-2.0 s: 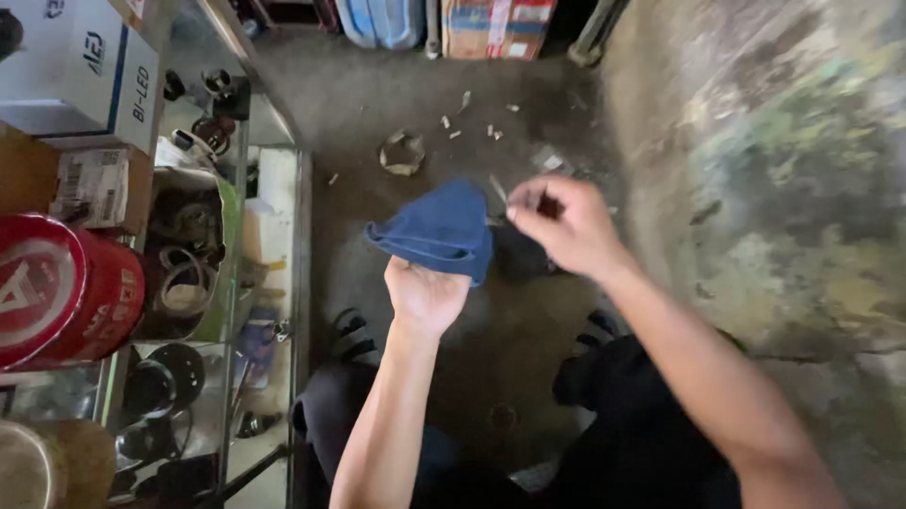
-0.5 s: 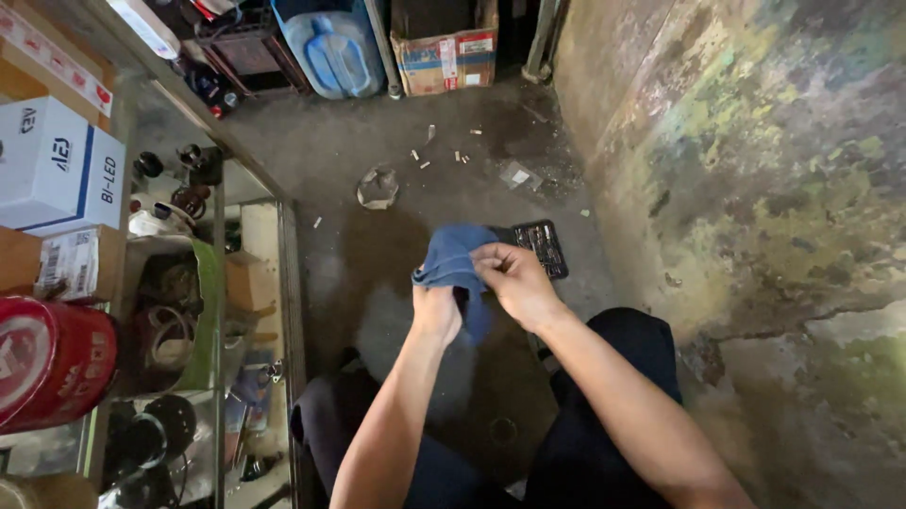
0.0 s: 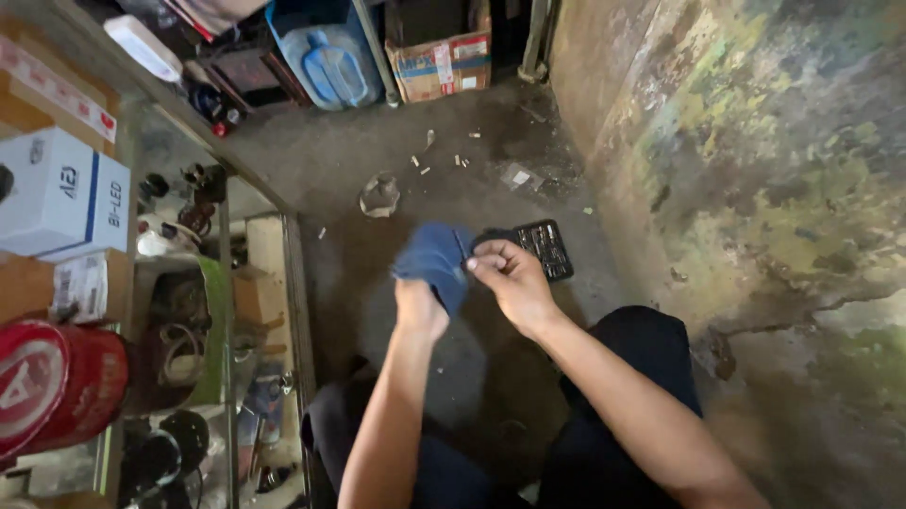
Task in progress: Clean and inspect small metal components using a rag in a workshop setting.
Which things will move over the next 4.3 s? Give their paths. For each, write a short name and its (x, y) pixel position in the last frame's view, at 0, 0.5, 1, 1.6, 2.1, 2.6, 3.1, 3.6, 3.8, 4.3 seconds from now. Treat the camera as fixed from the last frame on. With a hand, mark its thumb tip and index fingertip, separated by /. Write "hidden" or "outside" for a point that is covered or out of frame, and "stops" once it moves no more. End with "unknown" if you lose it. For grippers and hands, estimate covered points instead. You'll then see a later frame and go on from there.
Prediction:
blue rag: (435, 262) (455, 269) (459, 276) (462, 282) (466, 278) (418, 264) (455, 287) stops
thin metal tool: (466, 254) (487, 248) (490, 254) (495, 266) (497, 261) (490, 254) (480, 273) (484, 273) stops
left hand: (428, 245)/(434, 245) (456, 265)/(464, 247) (466, 271)/(475, 263) (463, 275)/(465, 265) (460, 282)/(460, 262) (402, 258)/(415, 242) (434, 266)/(455, 263) (440, 264)/(458, 263) (445, 267)/(452, 259) (447, 268)/(452, 258)
right hand: (472, 266)/(473, 258) (490, 254)/(490, 240) (489, 259)/(489, 249) (494, 271)/(497, 264) (497, 263)/(500, 264) (502, 257)/(504, 255) (491, 274)/(489, 273) (493, 274)/(488, 279) stops

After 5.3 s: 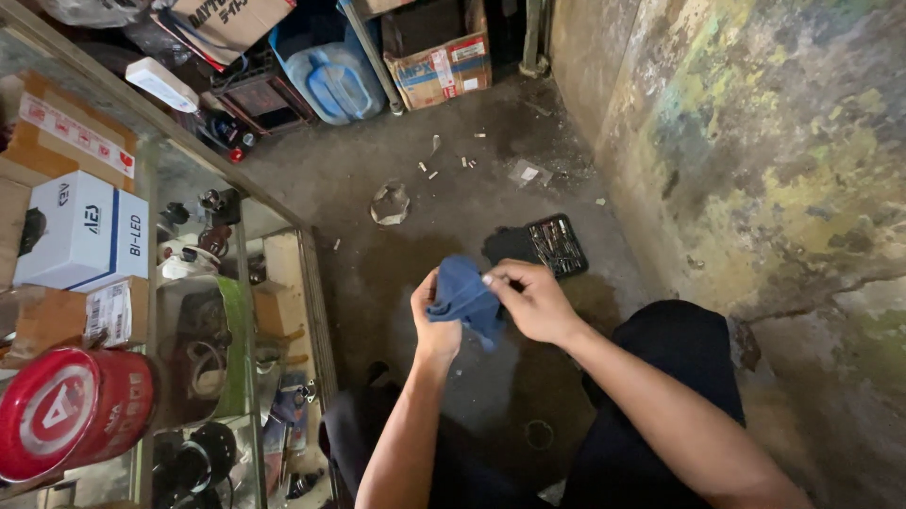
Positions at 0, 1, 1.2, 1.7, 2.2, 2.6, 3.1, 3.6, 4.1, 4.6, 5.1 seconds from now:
blue rag: (463, 294) (425, 292) (420, 285) (445, 290) (460, 296) (457, 291) (466, 305) (458, 294) (454, 267) (463, 274) (478, 279)
thin metal tool: (490, 279) (462, 291) (470, 282) (469, 285) (481, 279) (490, 277) (494, 279) (500, 257) (481, 275) (483, 260) (489, 273)
left hand: (464, 283)/(465, 271) (432, 286)/(403, 267) (405, 270)/(410, 263) (440, 273)/(451, 271) (452, 272)/(464, 276) (458, 280)/(466, 273) (473, 304)/(478, 283) (456, 284)/(460, 270) (440, 266)/(464, 246) (457, 275)/(442, 240) (470, 278)/(473, 262)
right hand: (490, 280)/(488, 286) (483, 298)/(482, 299) (482, 290)/(479, 298) (473, 290)/(477, 307) (482, 282)/(475, 297) (490, 280)/(492, 271) (493, 290)/(490, 277) (515, 255)/(512, 253) (489, 279)/(493, 270) (492, 274)/(490, 260) (490, 286)/(490, 274)

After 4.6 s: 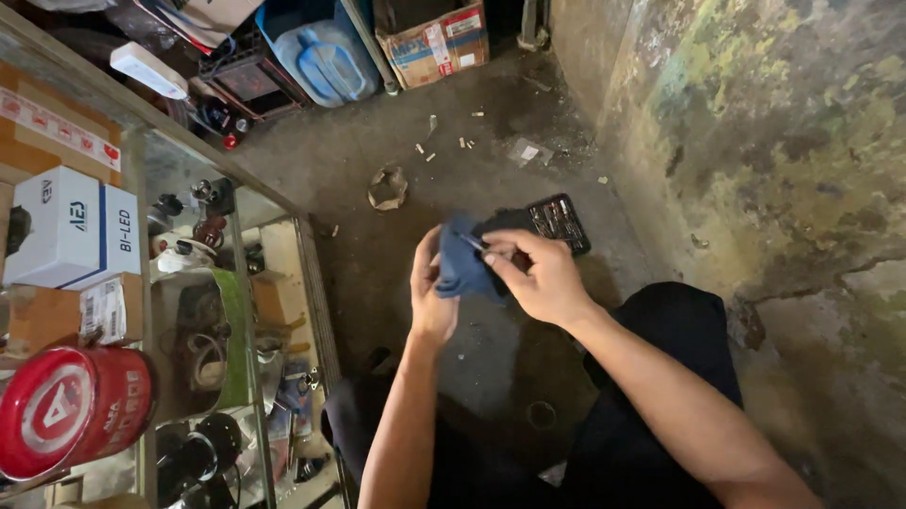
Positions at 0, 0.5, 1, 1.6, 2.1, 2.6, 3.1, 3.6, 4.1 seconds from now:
blue rag: (460, 260) (476, 265) (473, 271) (485, 276) (426, 253) (430, 260) (481, 263) (476, 279) (472, 273)
thin metal tool: (480, 246) (486, 259) (480, 266) (490, 254) (480, 259) (472, 269) (481, 257) (487, 249) (484, 249)
left hand: (454, 262)/(438, 226) (467, 264)/(470, 248) (462, 262)/(466, 261) (475, 265)/(479, 248) (407, 250)/(411, 239) (379, 237)/(394, 227) (463, 252)/(478, 246) (471, 271)/(474, 264) (461, 262)/(457, 253)
right hand: (489, 260)/(487, 246) (487, 272)/(487, 261) (485, 267)/(478, 280) (494, 265)/(491, 260) (489, 271)/(485, 269) (480, 277)/(476, 276) (483, 264)/(480, 259) (495, 251)/(488, 244) (487, 253)/(481, 253)

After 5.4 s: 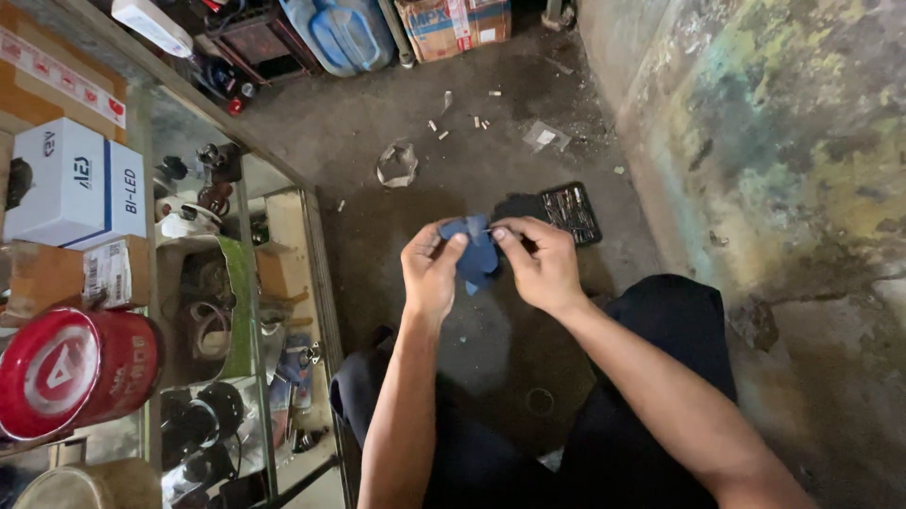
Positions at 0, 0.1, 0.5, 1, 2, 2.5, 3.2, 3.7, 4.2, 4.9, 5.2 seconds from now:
blue rag: (474, 250) (471, 250) (469, 252) (476, 253) (480, 235) (474, 256) (477, 224) (472, 243) (462, 243) (447, 238) (481, 232)
thin metal tool: (491, 229) (483, 233) (490, 230) (490, 230) (491, 232) (478, 235) (481, 234) (477, 235) (470, 241) (484, 212) (471, 223)
left hand: (463, 239)/(463, 225) (455, 235)/(460, 222) (461, 236)/(460, 222) (461, 239)/(455, 224) (470, 237)/(470, 220) (454, 230)/(454, 219) (463, 232)/(469, 225) (453, 227)/(461, 220) (437, 227)/(446, 226) (427, 227)/(435, 220) (462, 233)/(471, 215)
right hand: (500, 232)/(497, 227) (496, 236)/(491, 231) (498, 230)/(496, 223) (501, 229)/(497, 228) (492, 239)/(491, 227) (487, 242)/(484, 232) (484, 243)/(485, 235) (481, 238)/(473, 254) (477, 245)/(479, 242) (490, 225)/(489, 221) (485, 239)/(486, 231)

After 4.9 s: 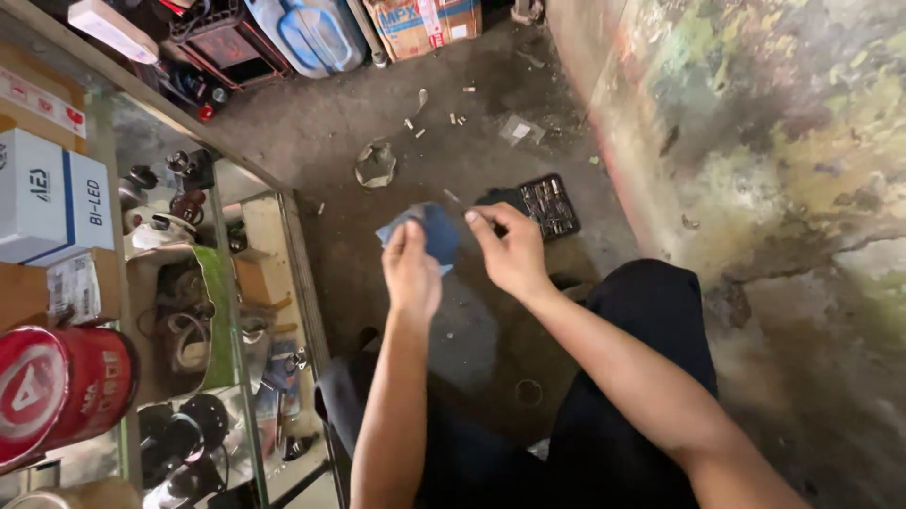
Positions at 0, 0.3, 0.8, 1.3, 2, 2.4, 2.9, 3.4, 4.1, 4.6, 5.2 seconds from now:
blue rag: (428, 233) (461, 225) (450, 236) (458, 249) (472, 260) (468, 258) (472, 280) (474, 292) (478, 264) (474, 275) (469, 273)
thin metal tool: (462, 205) (450, 217) (467, 213) (469, 229) (473, 227) (472, 232) (471, 244) (472, 246) (471, 230) (475, 240) (482, 234)
left hand: (407, 223)/(414, 216) (442, 227)/(451, 209) (428, 224)/(428, 209) (466, 241)/(458, 224) (466, 244)/(464, 227) (463, 247)/(463, 231) (474, 258)/(467, 243) (465, 247)/(475, 255) (458, 246)/(456, 232) (459, 258)/(465, 249) (447, 252)/(458, 240)
right hand: (468, 217)/(468, 214) (464, 232)/(465, 224) (474, 237)/(466, 211) (472, 230)/(473, 222) (477, 223)/(484, 234) (479, 224)/(485, 233) (477, 246)/(480, 242) (480, 238)/(481, 234) (485, 217)/(485, 216) (483, 229)/(481, 233) (485, 223)/(481, 235)

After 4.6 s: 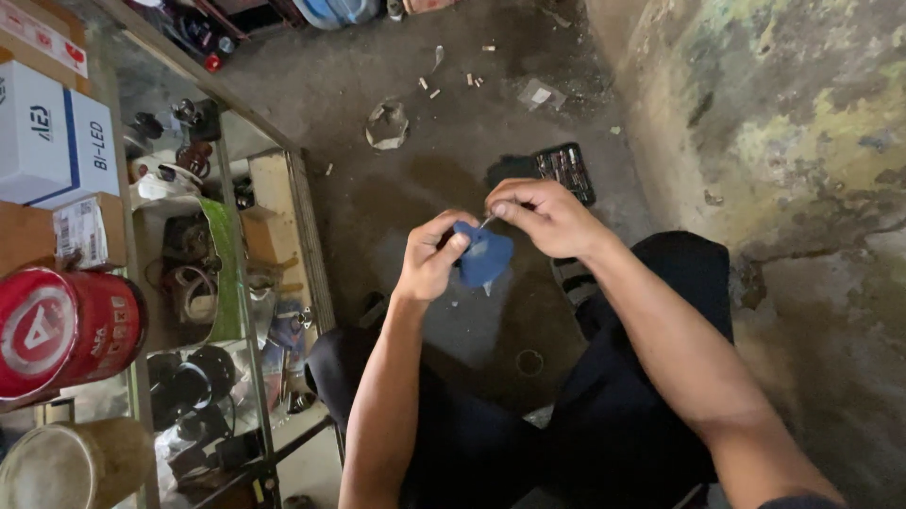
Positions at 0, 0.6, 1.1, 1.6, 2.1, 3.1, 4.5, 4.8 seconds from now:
blue rag: (483, 256) (478, 254) (489, 262) (474, 242) (469, 231) (478, 236) (463, 239) (463, 233)
thin metal tool: (487, 219) (495, 214) (495, 228) (463, 211) (475, 210) (465, 199) (467, 220) (468, 224)
left hand: (469, 237)/(475, 228) (457, 230)/(469, 218) (480, 240)/(487, 225) (465, 223)/(453, 218) (465, 219)/(453, 196) (470, 222)/(472, 202) (445, 209)/(458, 206) (445, 208)/(454, 199)
right hand: (496, 209)/(493, 213) (500, 203)/(493, 214) (499, 220)/(496, 219) (479, 222)/(486, 209) (486, 213)/(480, 216) (484, 212)/(486, 204) (472, 233)/(482, 227) (474, 230)/(481, 230)

